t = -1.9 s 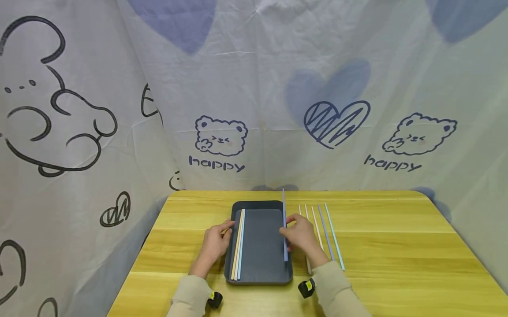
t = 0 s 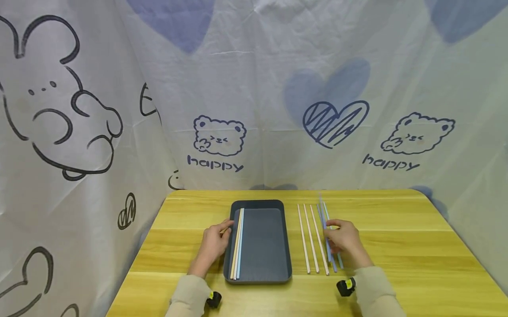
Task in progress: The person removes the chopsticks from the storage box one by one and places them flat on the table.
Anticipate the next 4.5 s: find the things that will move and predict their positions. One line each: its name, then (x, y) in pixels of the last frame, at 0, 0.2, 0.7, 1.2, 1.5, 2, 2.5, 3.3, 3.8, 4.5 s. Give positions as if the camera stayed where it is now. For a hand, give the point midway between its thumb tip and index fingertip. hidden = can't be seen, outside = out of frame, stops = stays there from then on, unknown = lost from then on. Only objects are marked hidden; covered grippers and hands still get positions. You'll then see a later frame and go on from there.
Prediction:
purple chopstick: (325, 227) (329, 230) (340, 232) (343, 236) (344, 239) (343, 238) stops
right hand: (320, 225) (324, 227) (335, 228) (337, 232) (338, 234) (337, 235) (336, 233) (318, 230) (302, 228) (287, 228)

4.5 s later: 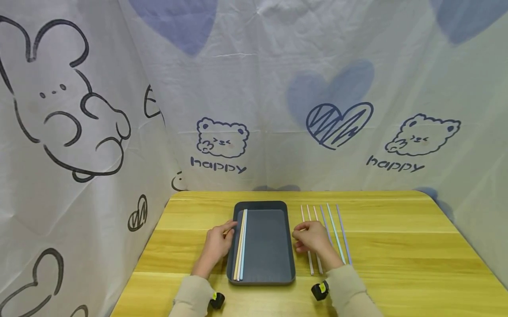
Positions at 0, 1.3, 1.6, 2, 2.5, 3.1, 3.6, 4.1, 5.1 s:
right hand: (290, 229) (268, 232) (261, 236) (255, 240) (250, 244) (245, 246) (243, 248) (242, 249) (248, 250)

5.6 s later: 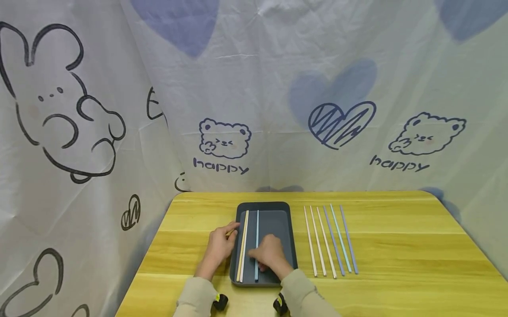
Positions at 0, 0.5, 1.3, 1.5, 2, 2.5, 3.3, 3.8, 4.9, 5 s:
light blue chopstick: (257, 246) (260, 246) (273, 232) (278, 230) (291, 225) (304, 225) (325, 229) (339, 233) (358, 239) (359, 239)
right hand: (254, 251) (256, 247) (269, 233) (275, 230) (286, 226) (299, 225) (320, 228) (333, 232) (351, 237) (352, 237)

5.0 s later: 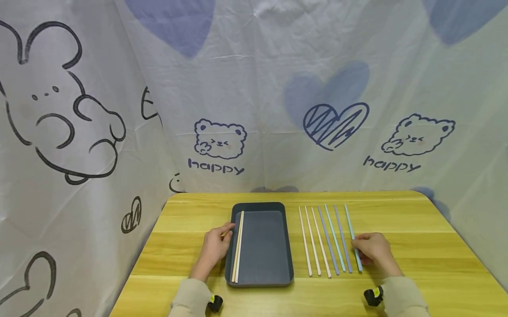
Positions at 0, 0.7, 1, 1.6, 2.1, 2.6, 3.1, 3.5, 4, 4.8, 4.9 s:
right hand: (347, 237) (347, 238) (347, 238) (347, 239) (334, 235) (316, 230) (302, 230) (291, 230) (280, 232) (265, 237) (263, 238)

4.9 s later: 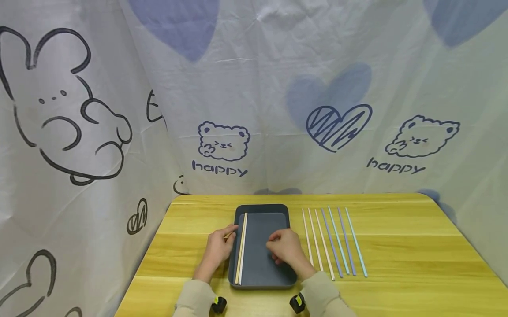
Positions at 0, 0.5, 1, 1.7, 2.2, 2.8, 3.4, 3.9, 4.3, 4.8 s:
pinkish white chopstick: (243, 248) (243, 248) (243, 248) (243, 248) (243, 247) (246, 248) (249, 247) (253, 247) (258, 245) (268, 237)
right hand: (266, 239) (257, 244) (251, 248) (242, 256) (243, 257) (246, 257) (248, 257) (252, 256) (255, 253) (265, 246)

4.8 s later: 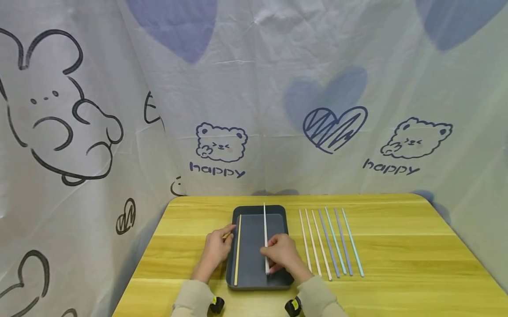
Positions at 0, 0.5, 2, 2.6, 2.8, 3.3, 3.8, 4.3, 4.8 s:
pinkish white chopstick: (266, 238) (284, 229) (326, 230) (341, 231) (346, 233) (358, 238) stops
right hand: (263, 247) (280, 238) (319, 236) (335, 237) (340, 238) (351, 242) (354, 244) stops

